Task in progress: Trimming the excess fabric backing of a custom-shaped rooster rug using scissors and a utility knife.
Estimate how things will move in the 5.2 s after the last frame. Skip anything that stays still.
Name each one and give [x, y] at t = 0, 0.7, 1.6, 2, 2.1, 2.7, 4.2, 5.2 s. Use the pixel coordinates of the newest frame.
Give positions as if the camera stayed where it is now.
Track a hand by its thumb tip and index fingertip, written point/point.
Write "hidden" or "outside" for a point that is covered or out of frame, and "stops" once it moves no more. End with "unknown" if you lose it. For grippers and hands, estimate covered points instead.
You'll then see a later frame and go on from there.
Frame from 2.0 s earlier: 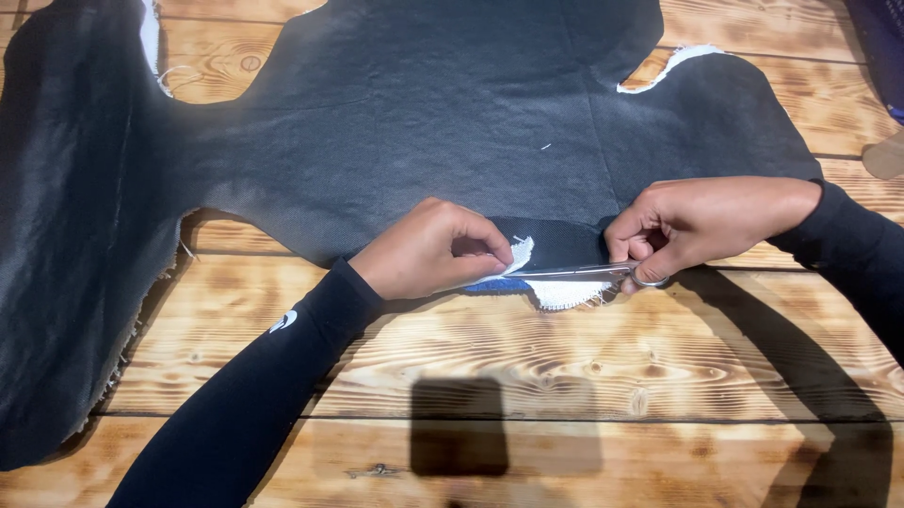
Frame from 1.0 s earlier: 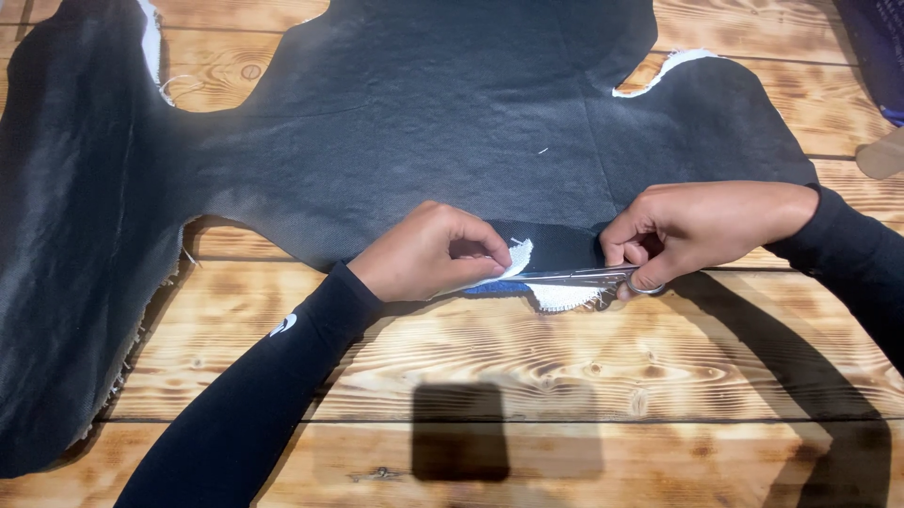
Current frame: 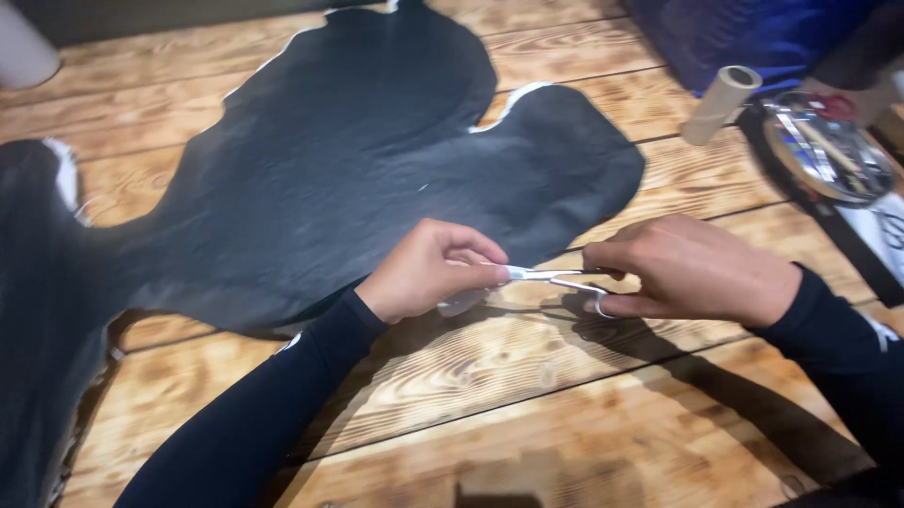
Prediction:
silver scissors: [551, 278] [687, 263] [829, 136] [817, 130] [817, 130] [817, 130] hidden hidden
bunch of tools with red-handled scissors: [826, 134] [826, 134] [826, 134] [826, 134] [826, 134] [826, 134] [811, 100] outside
left hand: [501, 281]/[503, 267] [660, 227]/[661, 233] [714, 126]/[710, 140] [727, 136]/[723, 136] [742, 132]/[734, 135] [793, 134]/[781, 136] [843, 200]/[833, 147] [812, 176]/[811, 127]
right hand: [600, 321]/[600, 280] [723, 312]/[759, 276] [858, 162]/[871, 159] [885, 126]/[886, 123] [893, 120]/[894, 117] [870, 142]/[850, 140] [821, 126]/[849, 134] outside

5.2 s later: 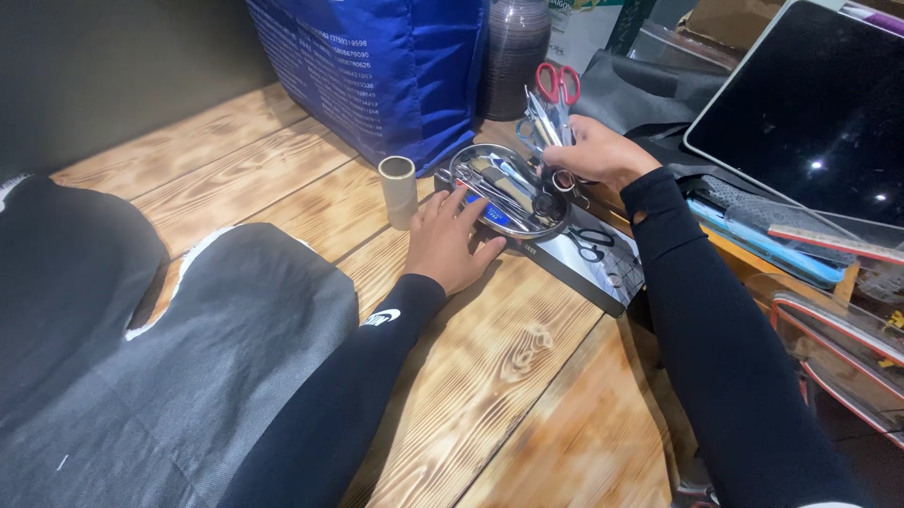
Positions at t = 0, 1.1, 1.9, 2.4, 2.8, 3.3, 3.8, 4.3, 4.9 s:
metal utility knife: hidden hidden [462, 178] [414, 230] [364, 237] [305, 317] [229, 403] outside outside
bunch of tools with red-handled scissors: [551, 116] [499, 146] [503, 124] [501, 158] [527, 173] stops
rooster-shaped rug with black backing: [78, 398] [78, 398] [78, 398] [78, 398] [78, 398] [78, 398] [78, 398] outside outside
left hand: [499, 242]/[481, 198] [511, 253]/[491, 206] [475, 189]/[481, 185] [412, 218]/[440, 212] [372, 248]/[385, 226] [280, 308]/[307, 297] [225, 422]/[257, 404] outside outside
right hand: [544, 154]/[545, 147] [521, 183]/[528, 164] [501, 164]/[504, 156] [494, 202]/[519, 184] [402, 269]/[403, 260] [346, 375]/[327, 371] [270, 460]/[262, 478] outside outside

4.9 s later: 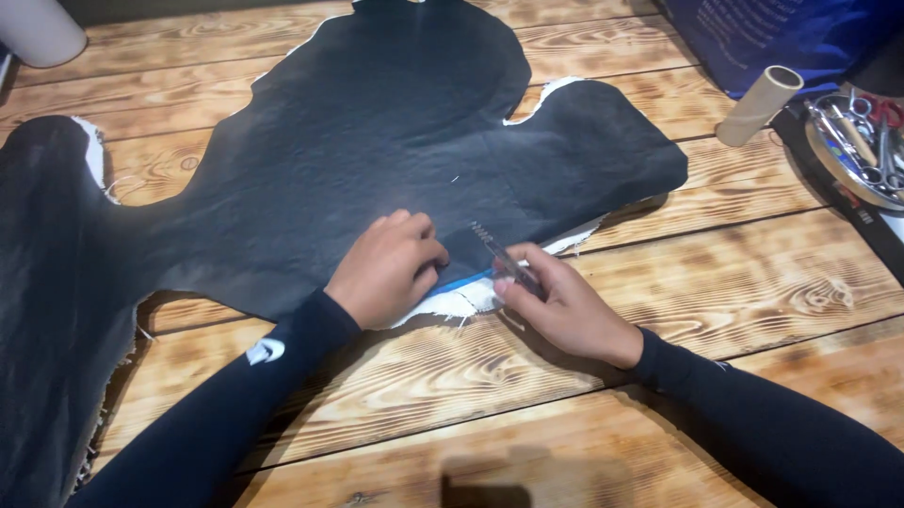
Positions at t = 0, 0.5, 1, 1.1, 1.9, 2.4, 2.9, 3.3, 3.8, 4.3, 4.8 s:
metal utility knife: [506, 260] [504, 228] [498, 336] [495, 337] [489, 343] [490, 339] [485, 341] [477, 346] [475, 340] [477, 340] [486, 336]
rooster-shaped rug with black backing: [346, 183] [357, 179] [356, 177] [355, 175] [362, 180] stops
left hand: [436, 271]/[442, 265] [451, 304]/[455, 285] [442, 263]/[446, 261] [438, 275]/[441, 268] [429, 288]/[437, 280] [429, 283]/[438, 274] [432, 282]/[442, 276] [433, 283]/[441, 277] [434, 282]/[442, 276] [434, 282]/[440, 278] [437, 297]/[440, 279]
right hand: [500, 283]/[498, 286] [506, 257]/[485, 256] [484, 322]/[479, 347] [481, 323]/[477, 349] [479, 319]/[464, 348] [482, 316]/[465, 344] [472, 317]/[456, 342] [458, 326]/[451, 348] [456, 322]/[447, 345] [459, 320]/[445, 342] [474, 309]/[455, 337]

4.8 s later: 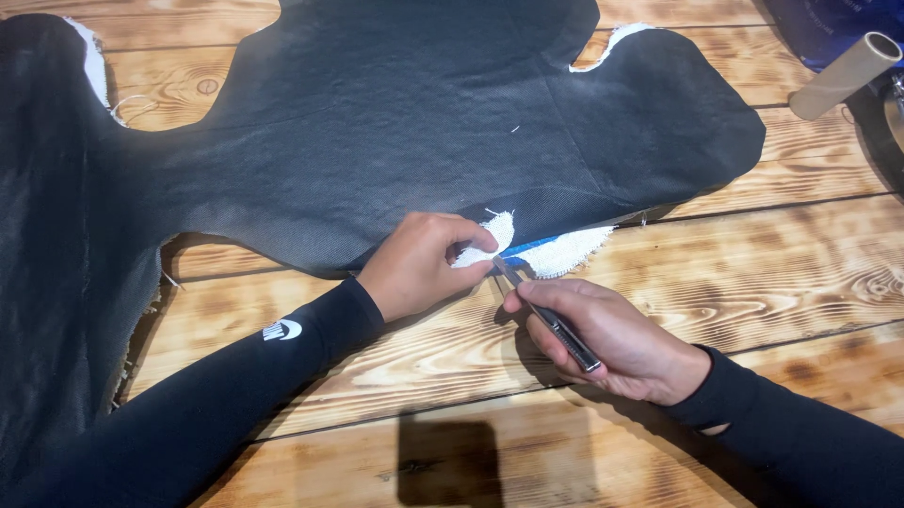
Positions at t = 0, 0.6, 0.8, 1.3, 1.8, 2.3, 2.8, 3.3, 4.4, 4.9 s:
metal utility knife: [545, 315] [519, 334] [518, 335] [518, 334] [517, 335] [517, 336] [506, 336] [502, 336] [496, 327] [494, 332]
left hand: [491, 267]/[493, 246] [486, 273]/[495, 245] [485, 273]/[496, 247] [484, 270]/[497, 244] [483, 262]/[498, 242] [481, 259]/[496, 240] [482, 255]/[497, 236] [480, 253]/[497, 233] stops
right hand: [534, 284]/[508, 312] [512, 307]/[495, 337] [509, 306]/[491, 335] [506, 309]/[487, 333] [507, 311]/[488, 333] [506, 309]/[484, 334] [494, 314]/[476, 333] [492, 313]/[471, 332] [492, 296]/[474, 322] [487, 302]/[472, 326]

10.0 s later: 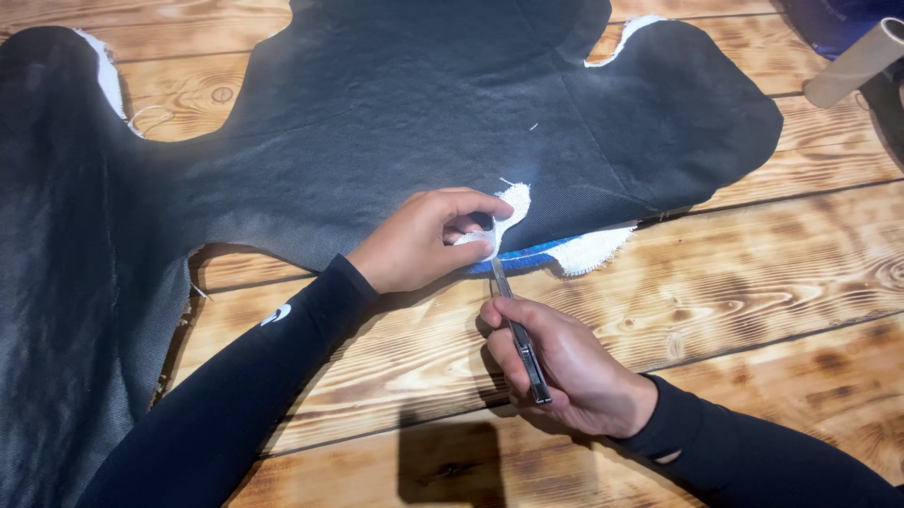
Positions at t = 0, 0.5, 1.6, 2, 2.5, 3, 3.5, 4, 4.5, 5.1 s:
metal utility knife: [518, 329] [516, 329] [515, 337] [508, 333] [523, 340] [515, 336] [517, 345] [513, 350] [515, 335] [511, 330]
left hand: [494, 247]/[513, 211] [494, 246]/[512, 211] [493, 246]/[512, 210] [493, 247]/[512, 209] [482, 259]/[506, 206] [476, 255]/[505, 229] [476, 251]/[491, 239] [479, 252]/[489, 239] [474, 266]/[488, 238] [474, 254]/[497, 233]
right hand: [507, 299]/[496, 327] [506, 301]/[492, 327] [502, 303]/[488, 332] [497, 300]/[485, 331] [514, 305]/[501, 331] [505, 305]/[493, 332] [506, 310]/[496, 338] [503, 315]/[494, 347] [507, 302]/[495, 329] [497, 299]/[488, 325]

